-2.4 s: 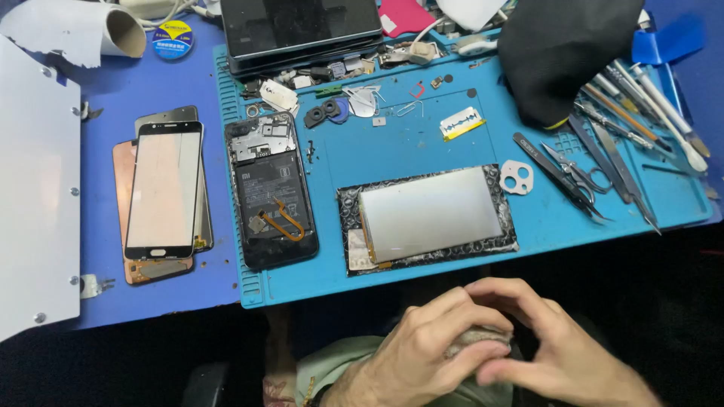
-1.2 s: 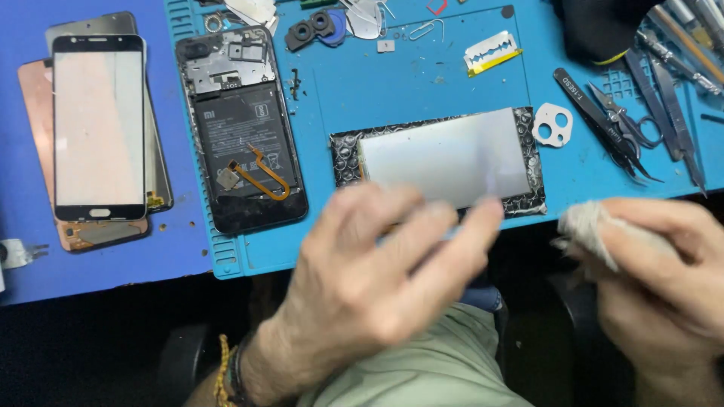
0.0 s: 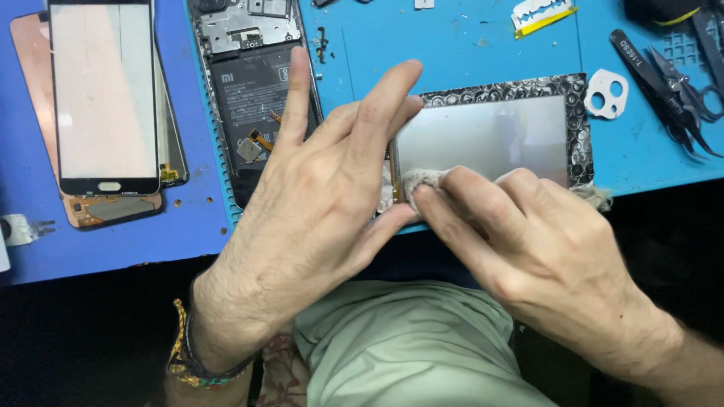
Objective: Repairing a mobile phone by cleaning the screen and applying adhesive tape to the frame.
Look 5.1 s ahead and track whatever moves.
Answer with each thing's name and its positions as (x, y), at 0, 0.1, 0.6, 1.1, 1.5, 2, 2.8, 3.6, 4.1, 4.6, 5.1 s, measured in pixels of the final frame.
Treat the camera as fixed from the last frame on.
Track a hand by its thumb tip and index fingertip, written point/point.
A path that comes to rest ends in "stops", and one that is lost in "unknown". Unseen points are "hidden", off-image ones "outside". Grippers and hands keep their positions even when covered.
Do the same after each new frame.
grey cleaning cloth: (436, 185) (473, 182) (464, 176) (543, 124) (610, 112) (606, 120) (602, 132) (593, 133) (589, 131) (584, 128) (547, 129)
left hand: (427, 218)/(413, 72) (427, 218)/(406, 68) (424, 218)/(391, 66) (423, 223)/(385, 67) (424, 225)/(389, 66) (420, 228)/(381, 70) (427, 224)/(391, 66) (425, 224)/(393, 73) stops
right hand: (461, 204)/(425, 186) (503, 203)/(461, 183) (497, 197)/(458, 177) (575, 150)/(531, 110) (568, 129)/(566, 125) unknown

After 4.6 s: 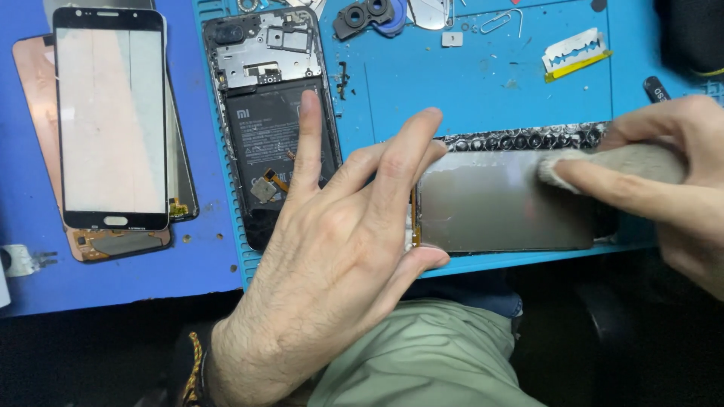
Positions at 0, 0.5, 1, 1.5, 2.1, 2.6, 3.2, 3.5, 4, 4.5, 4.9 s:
grey cleaning cloth: (618, 165) (578, 163) (548, 164) (526, 161) (525, 160) (525, 158) (638, 98) (671, 261) (511, 373) (519, 385) (549, 300)
left hand: (447, 264)/(431, 116) (445, 266)/(428, 117) (445, 265)/(426, 117) (446, 264)/(423, 116) (447, 265)/(422, 116) (445, 260)/(424, 116) (448, 259)/(425, 117) (472, 295)/(453, 169) outside/(485, 381) (495, 358)/(484, 335) (468, 307)/(466, 333)
right hand: (598, 196)/(547, 158) (596, 179)/(546, 169) (610, 180)/(504, 164) (602, 179)/(492, 157) (585, 173)/(481, 162) (554, 178)/(494, 155) (567, 214)/(556, 184) (634, 336)/(633, 310) (549, 394)/(524, 364) (580, 400)/(572, 381) (515, 310)/(489, 285)

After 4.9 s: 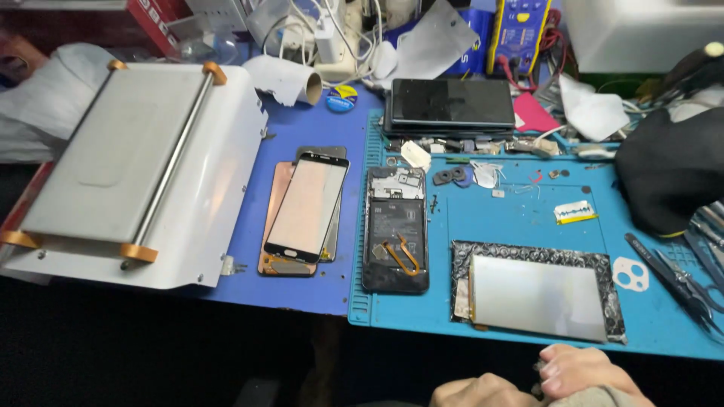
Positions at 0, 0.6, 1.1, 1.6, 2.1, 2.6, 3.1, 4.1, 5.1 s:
silver display panel: (536, 297) (536, 297) (536, 297) (519, 306) (518, 305) (515, 305) (521, 307) (526, 300) (529, 306)
grey cleaning cloth: (588, 398) (678, 380) (532, 312) (506, 292) (503, 315) (508, 331) (510, 318) (524, 326) (528, 336)
left hand: (523, 389)/outside (524, 388)/(522, 348) (495, 360)/(470, 240) (500, 365)/(462, 230) (497, 354)/(463, 230) (505, 353)/(462, 230) (497, 349)/(467, 234) (496, 338)/(478, 244) (505, 362)/(473, 242)
right hand: outside/(542, 392) (621, 364)/(622, 393) (544, 331)/(524, 306) (513, 304)/(508, 302) (516, 327)/(502, 317) (517, 346)/(512, 327) (521, 336)/(507, 322) (543, 329)/(517, 333) (535, 357)/(527, 321)

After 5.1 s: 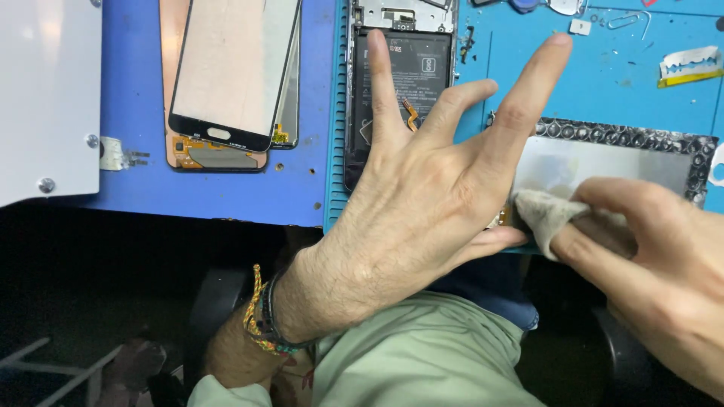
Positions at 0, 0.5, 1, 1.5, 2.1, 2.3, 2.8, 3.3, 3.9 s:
silver display panel: (600, 188) (597, 197) (598, 193) (601, 201) (606, 215) (610, 215) (603, 212) (612, 214) (609, 214)
grey cleaning cloth: (566, 220) (555, 187) (553, 202) (640, 207) (556, 178) (583, 184) (568, 159) (564, 193) (561, 162)
left hand: (518, 247)/(546, 71) (516, 236)/(555, 49) (514, 234)/(552, 52) (526, 268)/(578, 70) (538, 257)/(547, 233) (539, 256)/(548, 237) (538, 252)/(551, 228) stops
right hand: (569, 248)/(569, 201) (567, 201)/(550, 194) (567, 209)/(555, 198) (644, 237)/(625, 229) (580, 184)/(564, 182) (590, 201)/(581, 193) (579, 180)/(564, 171) (579, 202)/(565, 194) (579, 186)/(571, 186)

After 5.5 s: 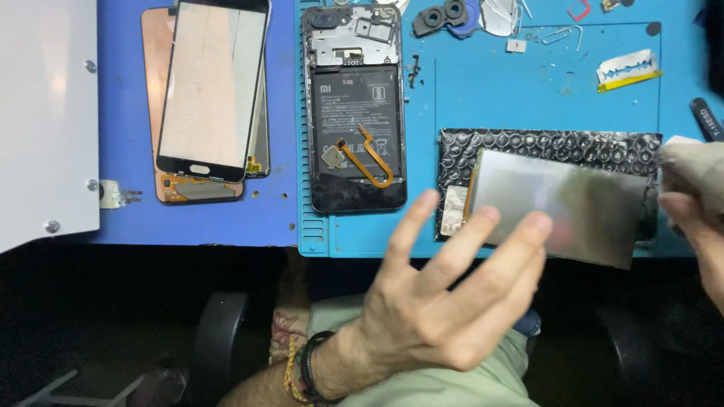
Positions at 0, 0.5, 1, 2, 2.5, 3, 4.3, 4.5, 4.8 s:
silver display panel: (557, 208) (569, 202) (586, 256) (549, 183) (580, 186) (579, 175) (590, 182) stops
grey cleaning cloth: (695, 172) hidden hidden (721, 219) (699, 232) (664, 217) (693, 259) (687, 231) (685, 230)
left hand: (532, 263)/(532, 257) (668, 200)/(683, 185) (676, 376)/(681, 355) (481, 281)/(512, 253) (577, 229)/(627, 140) (599, 220)/(636, 150) (602, 224)/(645, 156) stops

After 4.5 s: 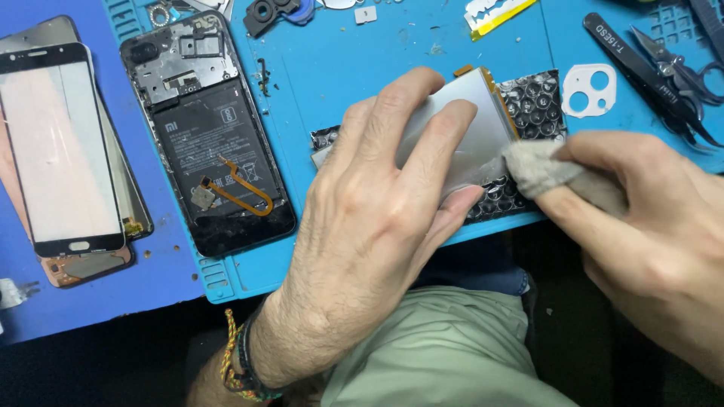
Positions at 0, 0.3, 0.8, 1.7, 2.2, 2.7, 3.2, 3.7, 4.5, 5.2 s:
silver display panel: (428, 153) (428, 153) (426, 154) (424, 157) (419, 155) (412, 154) (414, 154) (410, 157) (407, 157) (402, 166)
grey cleaning cloth: (559, 172) (559, 171) (577, 165) (572, 181) (572, 172) (561, 166) (564, 164) (562, 179) (523, 148) (573, 138)
left hand: (466, 189)/(457, 117) (465, 190)/(457, 117) (463, 191)/(459, 120) (466, 192)/(454, 121) (462, 194)/(455, 118) (462, 191)/(447, 116) (464, 191)/(448, 116) (462, 190)/(446, 118) (459, 193)/(443, 112) (479, 220)/(433, 102)
right hand: (565, 183)/(532, 177) (569, 186)/(539, 182) (557, 171)/(559, 198) (551, 205)/(544, 163) (533, 173)/(567, 212) (525, 170)/(578, 210) (529, 167)/(566, 207) (530, 185)/(546, 208) (534, 161)/(505, 148) (581, 162)/(534, 135)

